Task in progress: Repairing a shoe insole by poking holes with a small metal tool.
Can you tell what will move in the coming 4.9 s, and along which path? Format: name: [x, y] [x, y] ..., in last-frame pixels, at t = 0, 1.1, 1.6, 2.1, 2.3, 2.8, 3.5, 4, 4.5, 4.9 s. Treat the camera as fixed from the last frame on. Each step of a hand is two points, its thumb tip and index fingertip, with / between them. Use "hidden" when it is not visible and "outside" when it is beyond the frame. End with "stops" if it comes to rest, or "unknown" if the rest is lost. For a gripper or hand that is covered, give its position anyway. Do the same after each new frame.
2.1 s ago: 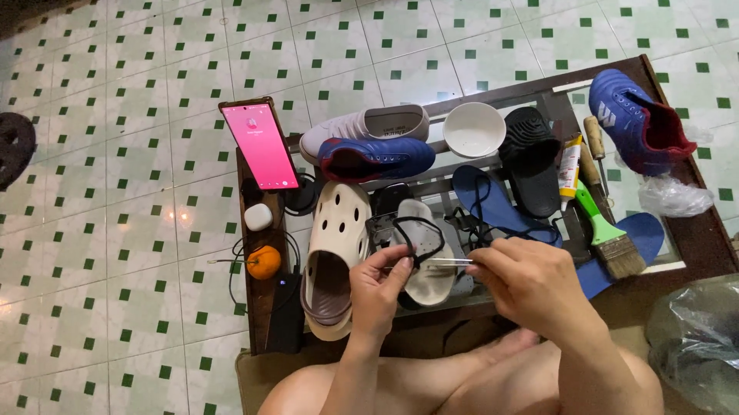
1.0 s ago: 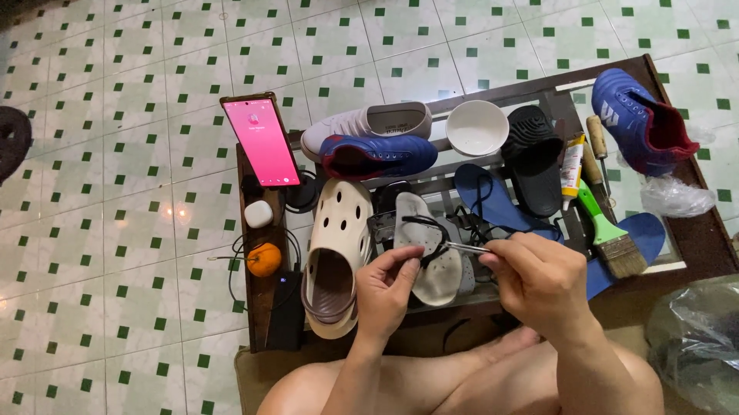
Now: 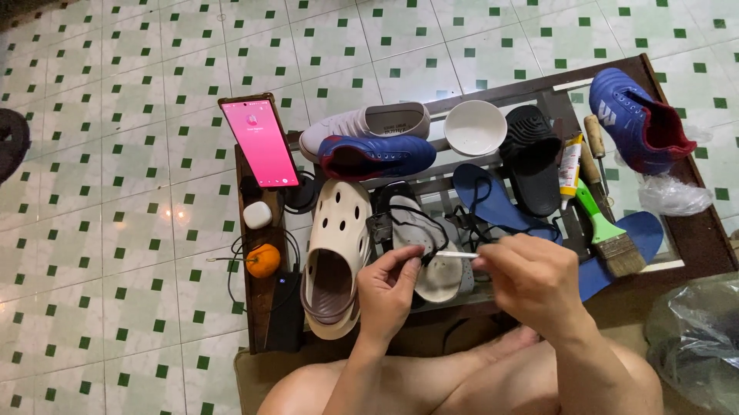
metal tweezers: [458, 255] [455, 264] [452, 262] [530, 214] [559, 206] [566, 188] [517, 212] [565, 215] [439, 260] [445, 260]
grey perforated insole: [425, 250] [424, 250] [425, 250] [428, 248] [424, 247] [412, 244] [400, 236] stops
black shoelace: [427, 235] [434, 236] [437, 236] [475, 234] [482, 232] [476, 230] [476, 237] [478, 239] [469, 233] [467, 234]
left hand: [418, 260]/[422, 250] [415, 264]/[421, 249] [417, 264]/[423, 250] [422, 266]/[428, 251] [420, 265]/[425, 250] [410, 263]/[416, 249] [397, 254]/[399, 239] [394, 252]/[395, 238] [400, 253]/[404, 241] [399, 253]/[401, 241]
right hand: [478, 253]/[482, 263] [476, 268]/[480, 265] [476, 263]/[478, 262] [544, 226]/[539, 222] [568, 224]/[558, 219] [581, 198]/[573, 197] [539, 232]/[543, 231] [583, 235]/[592, 237] [464, 265]/[472, 276] [470, 263]/[472, 269]

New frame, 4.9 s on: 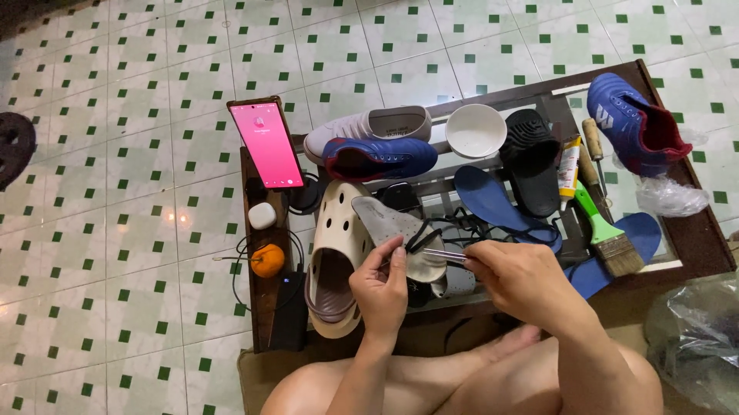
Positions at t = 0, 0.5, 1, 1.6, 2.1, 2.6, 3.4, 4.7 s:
metal tweezers: [446, 256] [436, 257] [541, 210] [564, 209] [438, 257] [433, 259] [426, 259] [576, 195]
black shoelace: [468, 231] [470, 230] [480, 218] [482, 241] [474, 233] [473, 235] [474, 235] [500, 206]
right hand: [470, 259]/[472, 265] [460, 259]/[460, 265] [554, 218]/[544, 215] [584, 221]/[593, 222] [467, 270]/[469, 272] [456, 270]/[455, 272] [448, 272]/[451, 267] [572, 217]/[573, 218]

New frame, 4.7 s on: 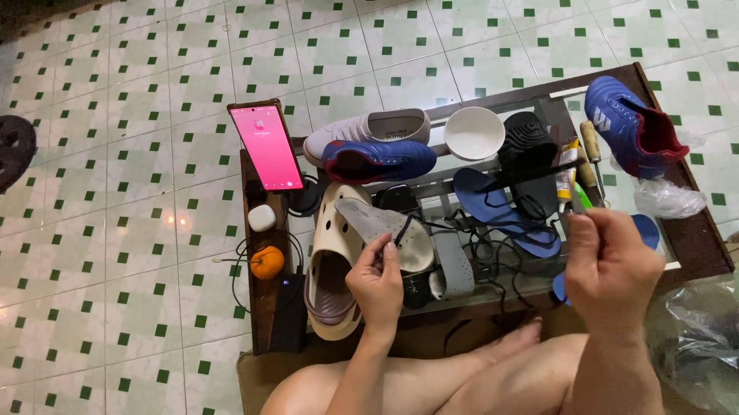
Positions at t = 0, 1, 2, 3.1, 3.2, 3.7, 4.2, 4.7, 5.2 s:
metal tweezers: [575, 196] [466, 232] [476, 231] [444, 263] [445, 266] [450, 284] [449, 269] [471, 250] [449, 260]
grey perforated insole: [389, 231] [430, 246] [443, 250] [437, 266] [437, 272] [437, 301] [433, 297] [435, 288] [407, 303]
left hand: [392, 247]/[391, 234] [425, 259]/[419, 243] [425, 258]/[415, 235] [417, 260]/[421, 253] [418, 267]/[420, 259] [418, 275]/[422, 274] [419, 267]/[423, 266] [411, 258]/[419, 255] [404, 260]/[408, 248]
right hand: [572, 218]/[573, 219] [461, 251]/[451, 230] [464, 248]/[471, 265] [465, 267]/[461, 261] [469, 272]/[465, 262] [472, 267]/[468, 267] [471, 263]/[463, 262] [487, 251]/[481, 247] [470, 263]/[466, 243]

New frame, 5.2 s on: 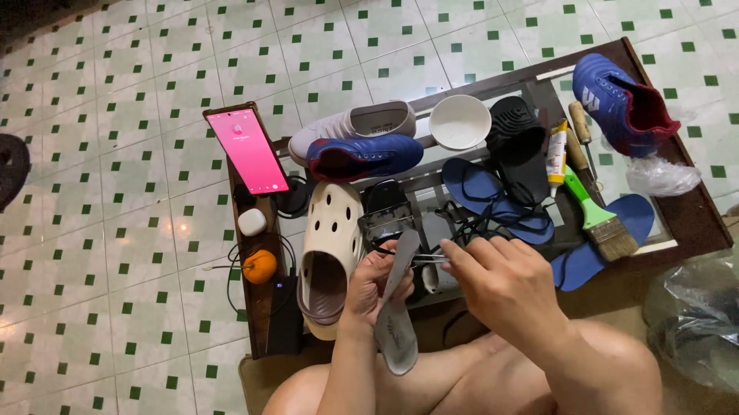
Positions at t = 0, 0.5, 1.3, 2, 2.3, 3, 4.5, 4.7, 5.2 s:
metal tweezers: [430, 258] [437, 253] [452, 245] [557, 194] [580, 173] [664, 150] hidden hidden hidden
grey perforated insole: [395, 302] [401, 298] [406, 296] [384, 242] [403, 254] [608, 145] [562, 173] stops
grey insole with black lacing: [438, 236] [438, 236] [438, 236] [438, 236] [438, 236] [438, 236] [518, 229] [499, 215] [631, 197]
black shoelace: [483, 219] [483, 219] [484, 216] [492, 232] [491, 228] [475, 213] [498, 146] [502, 152] [389, 193]
left hand: [390, 259]/[394, 247] [393, 256]/[402, 242] [401, 251]/[406, 252] [357, 239]/[352, 226] [376, 242]/[369, 225] [491, 250]/[464, 208] [545, 124]/[510, 149] [550, 132]/[527, 149] [369, 150]/[370, 160]
right hand: [451, 260]/[445, 240] [450, 253]/[452, 233] [476, 237]/[466, 240] [571, 201]/[580, 202] [583, 193]/[584, 176] [631, 158]/[626, 164] [550, 188]/[549, 170] [488, 215]/[492, 189] [660, 201]/[651, 186]

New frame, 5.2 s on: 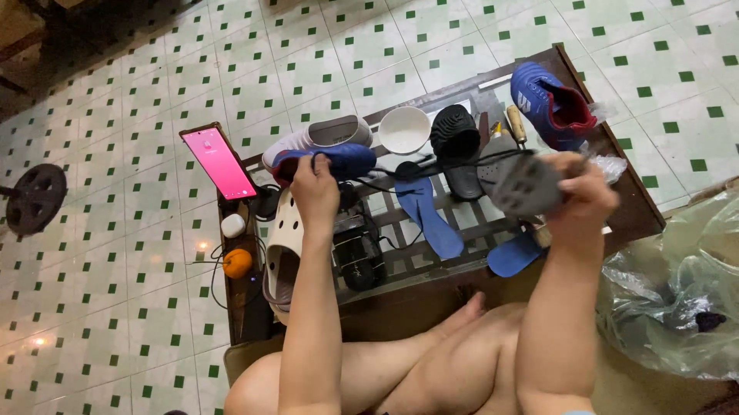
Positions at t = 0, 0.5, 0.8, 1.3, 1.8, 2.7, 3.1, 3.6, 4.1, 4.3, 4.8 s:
metal tweezers: hidden [586, 181] [480, 199] [433, 201] [393, 256] [373, 260] [377, 267] [382, 266] [409, 246] [421, 228] [402, 248]
grey insole with black lacing: [525, 184] [536, 214] [446, 245] [398, 257] [373, 281] [369, 270] [373, 286] [373, 285] [373, 266] stops
left hand: [322, 155]/[327, 164] [362, 211]/[340, 182] [425, 239]/[423, 210] [374, 247]/[376, 234] [362, 251]/[367, 246] [342, 244]/[363, 227] [361, 259]/[362, 243] [357, 251]/[355, 252] [320, 249]/[338, 255] [324, 252]/[341, 259] [340, 246]/[354, 243]
right hand: [568, 190]/[562, 177] [567, 201]/[564, 197] [453, 218]/[456, 223] [416, 206]/[399, 226] [368, 252]/[356, 249] [382, 242]/[363, 229] [373, 246]/[369, 234] [373, 246]/[374, 237] [383, 237]/[368, 228] [392, 229]/[378, 226] [370, 246]/[368, 244]

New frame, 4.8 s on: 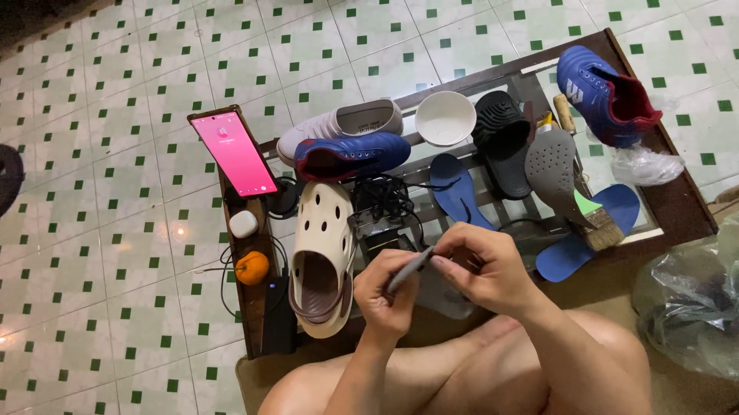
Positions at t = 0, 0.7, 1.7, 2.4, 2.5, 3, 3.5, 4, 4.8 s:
metal tweezers: [476, 265] hidden hidden hidden hidden [469, 240] [462, 246] [481, 229] [463, 262]
grey insole with black lacing: [425, 280] [426, 287] [413, 295] [440, 325] [438, 321] [437, 299] [436, 277] [439, 272] [431, 280]
left hand: [409, 266]/[423, 261] [419, 275]/[423, 275] [424, 292]/[411, 292] [421, 280]/[419, 273] [418, 277]/[417, 271] [409, 262]/[386, 254] [421, 260]/[413, 250] [395, 256]/[401, 252] [412, 269]/[413, 279]
right hand: [435, 262]/[433, 260] [434, 274]/[435, 267] [448, 290]/[443, 274] [439, 274]/[442, 278] [438, 276]/[440, 279] [434, 257]/[426, 250] [432, 255]/[428, 258] [449, 230]/[442, 236] [479, 261]/[469, 256]

